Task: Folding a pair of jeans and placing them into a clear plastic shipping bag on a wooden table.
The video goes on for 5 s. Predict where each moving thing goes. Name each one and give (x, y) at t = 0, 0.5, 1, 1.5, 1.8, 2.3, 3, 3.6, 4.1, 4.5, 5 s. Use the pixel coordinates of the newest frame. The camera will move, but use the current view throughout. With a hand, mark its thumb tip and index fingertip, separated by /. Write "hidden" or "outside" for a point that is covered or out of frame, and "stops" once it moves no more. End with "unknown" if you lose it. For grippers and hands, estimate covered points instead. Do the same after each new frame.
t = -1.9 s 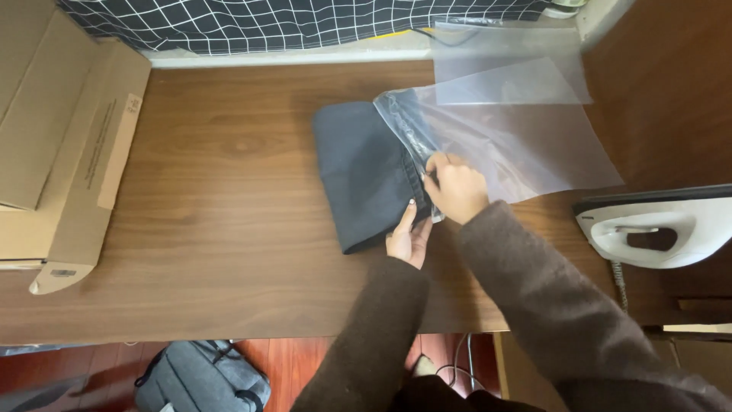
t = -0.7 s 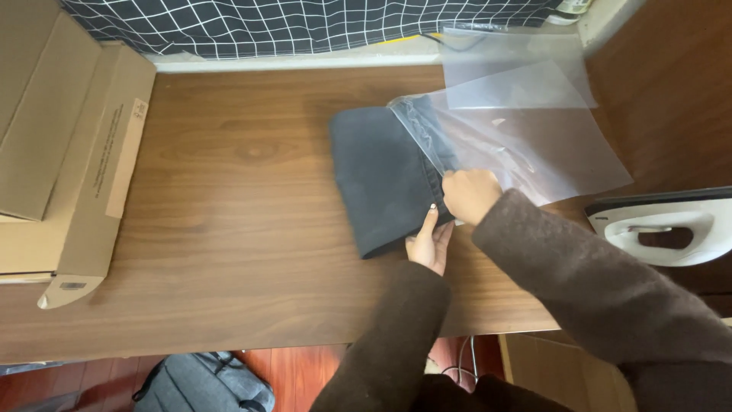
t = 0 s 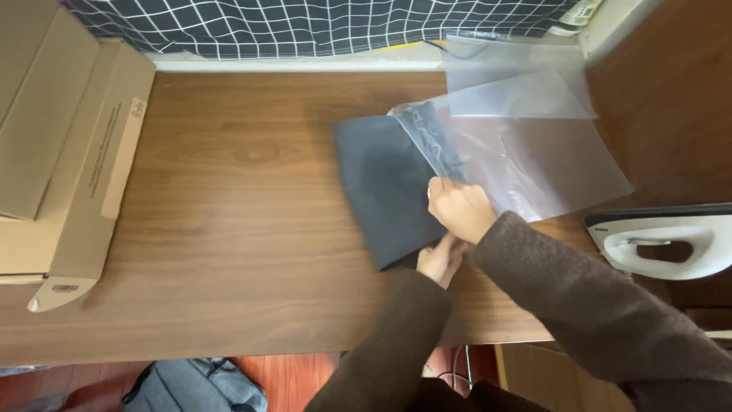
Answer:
folded dark gray jeans: (400, 183) (396, 178) (398, 170) (406, 169) (406, 168) (414, 171) (424, 176) (423, 175) (424, 180) (415, 180) (360, 201)
clear plastic zip bag: (517, 151) (510, 152) (508, 148) (499, 126) (499, 127) (499, 127) (499, 126) (515, 141) (518, 145) (519, 168) (471, 182)
left hand: (463, 226)/(452, 242) (424, 212)/(421, 180) (431, 213)/(430, 182) (449, 202)/(444, 177) (473, 246)/(458, 196) (467, 248)/(458, 213) (462, 222)/(460, 230) (456, 211)/(455, 222) (425, 229)/(429, 237) (406, 233)/(406, 234) (339, 258)/(340, 259)
right hand: (432, 199)/(441, 199) (427, 173)/(448, 182) (437, 182)/(452, 187) (453, 185)/(466, 181) (466, 194)/(474, 191) (470, 205)/(479, 207) (489, 208)/(479, 213) (473, 220)/(466, 232) (473, 227)/(466, 244) (451, 251)/(451, 273) (403, 240)/(384, 209)

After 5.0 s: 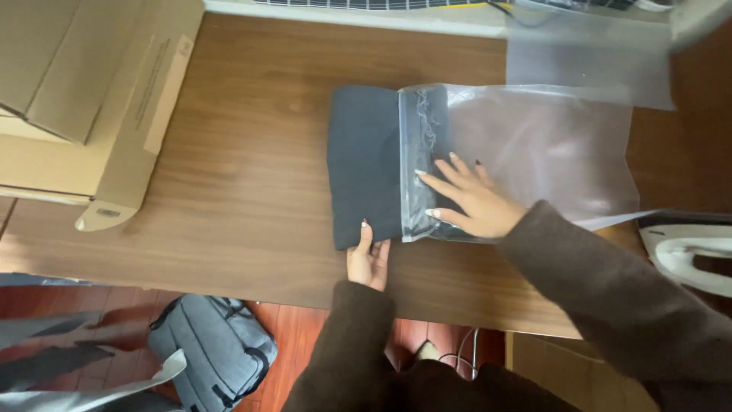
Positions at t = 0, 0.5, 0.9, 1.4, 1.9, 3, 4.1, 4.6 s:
folded dark gray jeans: (395, 166) (368, 168) (368, 168) (369, 166) (378, 175) (388, 168) (392, 168) (410, 158)
clear plastic zip bag: (517, 160) (482, 156) (474, 165) (474, 169) (466, 146) (451, 116) (478, 128) (484, 139)
left hand: (366, 221)/(365, 222) (331, 247)/(333, 272) (295, 120)/(284, 116) (346, 83)/(344, 98) (365, 102)/(366, 101) (342, 120)/(323, 122) (386, 197)/(389, 199) (411, 191)/(393, 195)
right hand: (435, 210)/(419, 175) (409, 203)/(392, 182) (389, 67)/(389, 67) (380, 91)/(380, 98) (362, 86)/(364, 91) (378, 59)/(376, 56) (434, 208)/(423, 225) (425, 220)/(417, 244)

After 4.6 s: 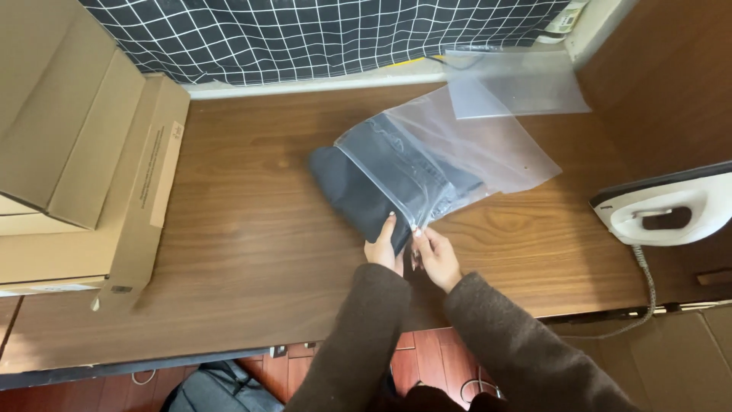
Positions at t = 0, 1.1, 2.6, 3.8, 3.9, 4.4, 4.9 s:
folded dark gray jeans: (392, 181) (409, 222) (423, 204) (426, 198) (428, 198) (431, 187) (435, 190)
clear plastic zip bag: (448, 154) (448, 170) (443, 146) (464, 160) (465, 160) (469, 158) (476, 170)
left hand: (399, 207)/(385, 217) (356, 180)/(347, 199) (370, 173)/(355, 182) (432, 231)/(419, 238) (436, 231)/(435, 235) (453, 214)/(427, 226) (442, 235)/(430, 238)
right hand: (417, 230)/(414, 253) (344, 148)/(348, 153) (348, 127)/(348, 124) (463, 242)/(455, 254) (466, 239)/(457, 253) (470, 237)/(465, 256) (460, 260)/(461, 279)

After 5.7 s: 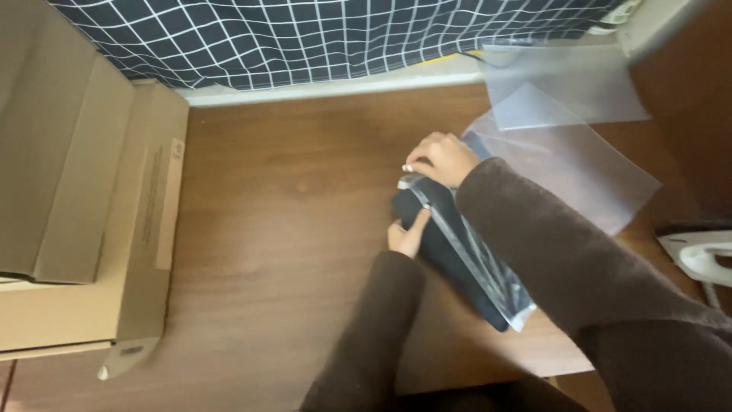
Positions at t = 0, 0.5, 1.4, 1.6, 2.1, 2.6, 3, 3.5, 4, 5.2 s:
folded dark gray jeans: (483, 227) (487, 225) (500, 214) (485, 212) (494, 209) (488, 241) (414, 258) (417, 241) (424, 214) (428, 209)
clear plastic zip bag: (528, 195) (521, 184) (518, 171) (515, 177) (520, 188) (504, 211) (418, 222) (417, 214) (424, 208) (431, 209)
left hand: (435, 207)/(418, 217) (436, 214)/(429, 213) (448, 204)/(443, 198) (450, 218)/(442, 212) (468, 237)/(451, 245) (470, 272)/(444, 263) (409, 311)/(393, 307) (414, 282)/(411, 284) (425, 277)/(430, 269) (405, 294)/(424, 296)
right hand: (409, 165)/(412, 163) (399, 174)/(404, 178) (391, 179)/(389, 182) (449, 150)/(442, 150) (576, 265)/(559, 293) (547, 298)/(528, 293) (511, 307)/(504, 307) (527, 304)/(522, 323) (521, 331)/(490, 328) (433, 253)/(434, 260)

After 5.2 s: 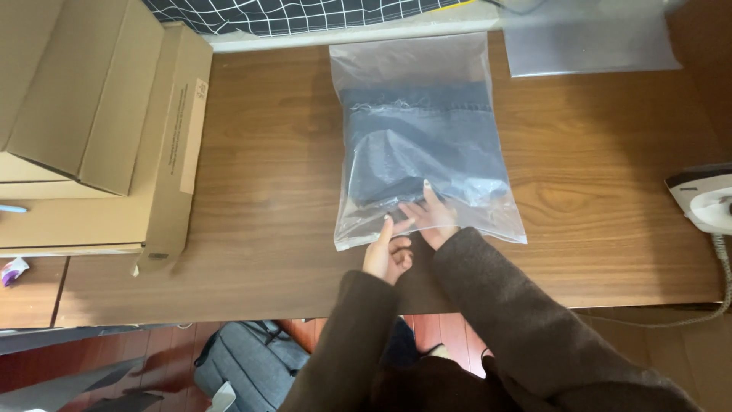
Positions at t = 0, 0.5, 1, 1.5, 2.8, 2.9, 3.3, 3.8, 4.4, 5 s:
folded dark gray jeans: (422, 144) (422, 128) (409, 97) (421, 157) (385, 159) (385, 159) (385, 154) (387, 160) (385, 153) (387, 152)
clear plastic zip bag: (421, 137) (421, 138) (429, 145) (464, 188) (434, 189) (432, 187) (431, 191) (432, 191) (427, 183) (434, 186)
left hand: (391, 217)/(410, 223) (415, 223)/(428, 231) (444, 246)/(464, 261) (305, 140)/(301, 140) (562, 245)/(516, 192) (564, 280)/(544, 222) (531, 245)/(533, 217) (555, 249)/(550, 239) (473, 241)/(445, 234) (438, 274)/(436, 281)
right hand: (423, 184)/(427, 197) (426, 161)/(437, 168) (424, 119)/(431, 138) (458, 175)/(458, 169) (424, 179)/(430, 179) (413, 178)/(421, 177) (434, 159)/(437, 167) (421, 150)/(444, 153) (410, 175)/(405, 186) (379, 199)/(381, 203)

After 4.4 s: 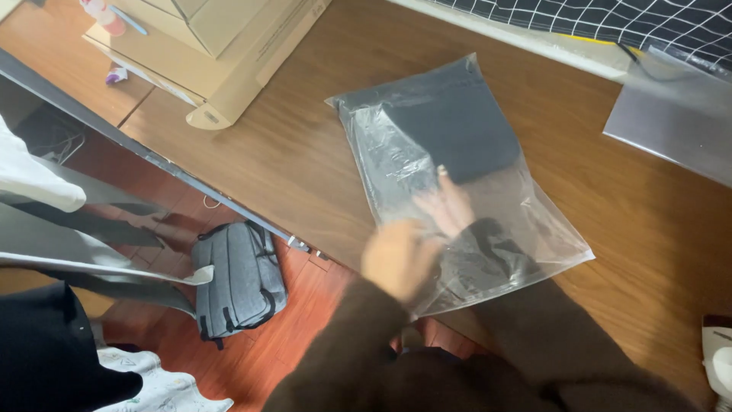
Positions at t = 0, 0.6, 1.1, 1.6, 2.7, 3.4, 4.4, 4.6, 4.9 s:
folded dark gray jeans: (427, 135) (429, 133) (422, 137) (422, 143) (420, 119) (427, 110) (435, 63) (430, 50) (430, 51)
clear plastic zip bag: (450, 183) (451, 185) (455, 187) (455, 200) (465, 152) (469, 145) (441, 120) (435, 106) (435, 116)
left hand: (448, 242)/(428, 222) (408, 263)/(404, 269) (407, 255)/(400, 267) (367, 75)/(358, 73) (431, 52)/(430, 56) (390, 76)/(381, 76) (379, 39)/(365, 2) (376, 51)/(366, 21) (446, 77)/(453, 59)
right hand: (437, 166)/(429, 176) (396, 170)/(399, 177) (492, 158)/(487, 169) (495, 149)/(493, 159) (474, 103)/(473, 125) (485, 101)/(485, 118) (427, 103)/(438, 118) (440, 106)/(437, 121) (508, 208)/(495, 224)

